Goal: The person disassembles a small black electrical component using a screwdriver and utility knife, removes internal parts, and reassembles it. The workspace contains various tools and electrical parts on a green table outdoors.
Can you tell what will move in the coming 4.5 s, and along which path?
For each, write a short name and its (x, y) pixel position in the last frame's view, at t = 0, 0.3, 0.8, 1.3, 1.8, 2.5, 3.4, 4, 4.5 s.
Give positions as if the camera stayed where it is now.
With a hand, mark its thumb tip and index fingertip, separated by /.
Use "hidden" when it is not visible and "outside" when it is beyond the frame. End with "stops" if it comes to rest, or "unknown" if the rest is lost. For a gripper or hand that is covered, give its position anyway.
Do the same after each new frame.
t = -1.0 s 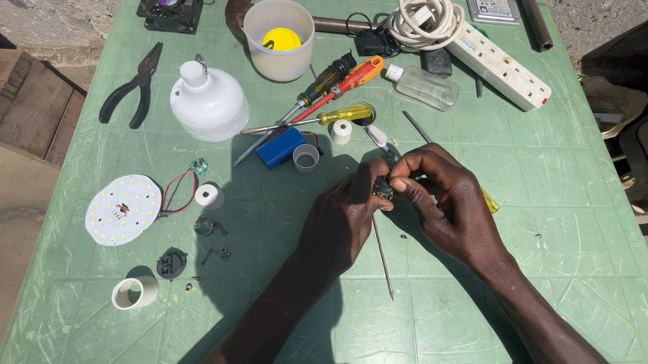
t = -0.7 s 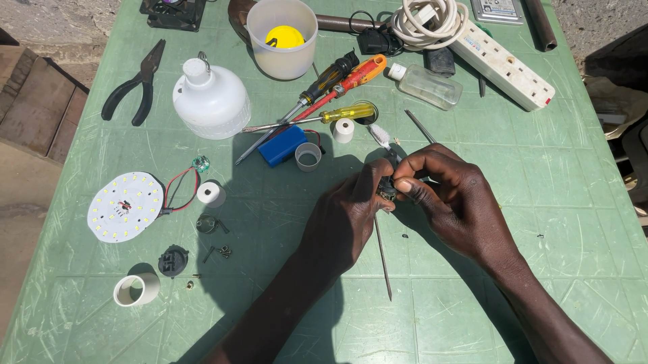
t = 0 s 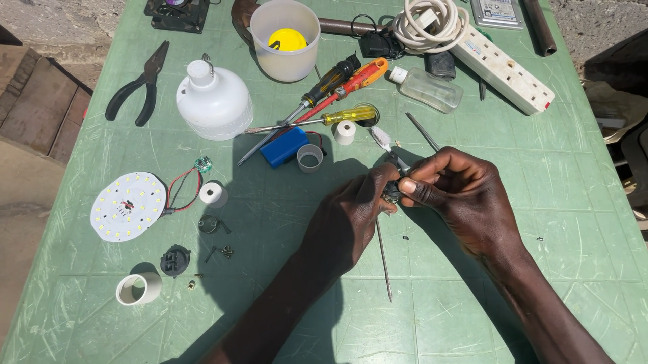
long thin screwdriver: (382, 249) (379, 247) (371, 251) (370, 251) (368, 255) (368, 255) (372, 259) (371, 258) (377, 259)
left hand: (382, 207)/(397, 171) (378, 210)/(399, 168) (384, 207)/(396, 172) (384, 204)/(396, 174) (396, 207)/(392, 175) (391, 207)/(392, 172) (394, 206)/(397, 174) (400, 215)/(396, 180) (390, 196)/(394, 184)
right hand: (402, 187)/(414, 183) (404, 183)/(413, 185) (402, 187)/(413, 187) (401, 184)/(411, 184) (401, 182)/(412, 183) (404, 180)/(428, 176) (401, 187)/(433, 176) (401, 190)/(433, 192) (406, 191)/(435, 189)

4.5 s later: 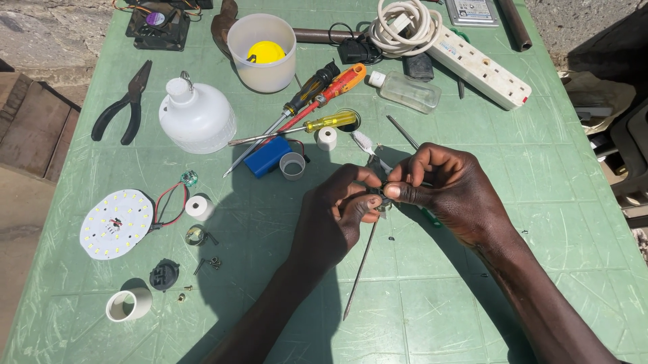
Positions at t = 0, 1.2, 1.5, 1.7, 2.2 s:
small black electrical component: (377, 194) (377, 192) (380, 192) (379, 190) (368, 178)
left hand: (373, 198)/(377, 185) (365, 189)/(360, 189) (370, 193)/(373, 182) (369, 191)/(364, 186) (356, 180)/(353, 174)
right hand: (389, 192)/(416, 188) (386, 191)/(414, 190) (388, 191)/(414, 191) (386, 191)/(417, 193) (406, 165)/(425, 161)

